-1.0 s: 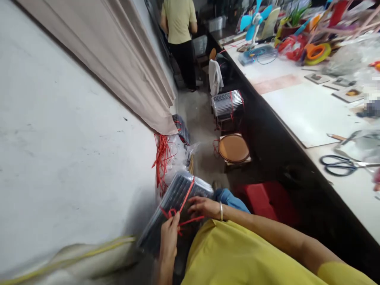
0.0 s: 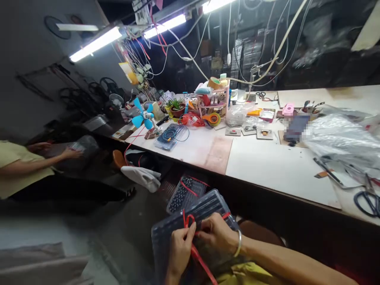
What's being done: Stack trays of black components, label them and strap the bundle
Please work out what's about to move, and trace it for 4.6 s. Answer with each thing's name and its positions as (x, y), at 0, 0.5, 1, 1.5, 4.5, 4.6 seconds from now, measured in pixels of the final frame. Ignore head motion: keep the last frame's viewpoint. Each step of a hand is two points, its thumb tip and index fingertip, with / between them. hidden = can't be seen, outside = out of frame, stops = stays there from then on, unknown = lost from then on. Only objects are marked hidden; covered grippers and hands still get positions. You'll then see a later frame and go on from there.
large stack of clear trays with black components: (193, 234) (200, 151) (209, 152) (218, 152) hidden (203, 145)
red strap: (191, 225) (201, 144) (209, 144) (217, 143) hidden (206, 138)
left hand: (199, 225)/(191, 247) (212, 139)/(200, 147) unknown
right hand: (201, 235)/(209, 241) (199, 150)/(196, 154) (224, 183)/(220, 175) outside unknown

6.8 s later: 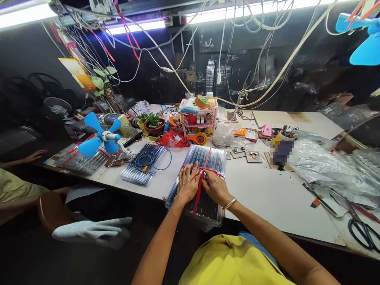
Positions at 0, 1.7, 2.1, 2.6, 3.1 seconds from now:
red strap: (201, 173) (205, 172) (202, 168) (208, 165) (201, 167)
right hand: (206, 180)/(203, 175) (234, 144)/(228, 146) (200, 164)/(200, 164) (207, 140)/(210, 144) (199, 164)/(205, 166)

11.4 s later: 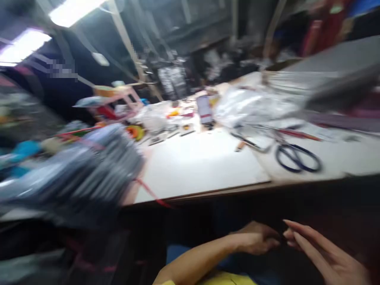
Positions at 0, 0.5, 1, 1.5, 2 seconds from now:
large stack of clear trays with black components: (80, 176) (80, 176) (80, 176) (92, 186) (108, 170)
red strap: (148, 192) (148, 192) (137, 195) (149, 189) (145, 188)
left hand: (279, 243)/(284, 239) (103, 242)/(116, 227) (50, 226)/(58, 221) (56, 237)/(49, 232) (82, 211)/(73, 212)

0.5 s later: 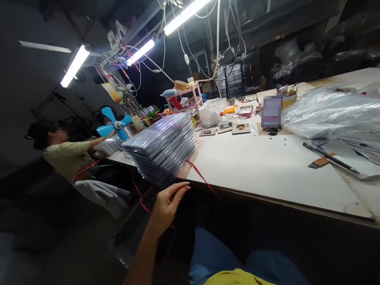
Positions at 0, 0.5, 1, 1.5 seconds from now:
large stack of clear trays with black components: (161, 148) (161, 148) (159, 152) (169, 144)
red strap: (201, 176) (192, 169) (194, 169) (191, 167)
left hand: (182, 189)/(186, 183) (150, 166)/(152, 165) (142, 175)/(137, 171) (154, 166)/(148, 165)

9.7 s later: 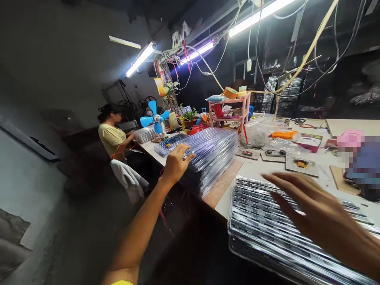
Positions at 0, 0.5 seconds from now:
left hand: (195, 156)/(193, 148) (175, 169)/(174, 164)
right hand: (256, 190)/(245, 167) (194, 172)/(192, 157)

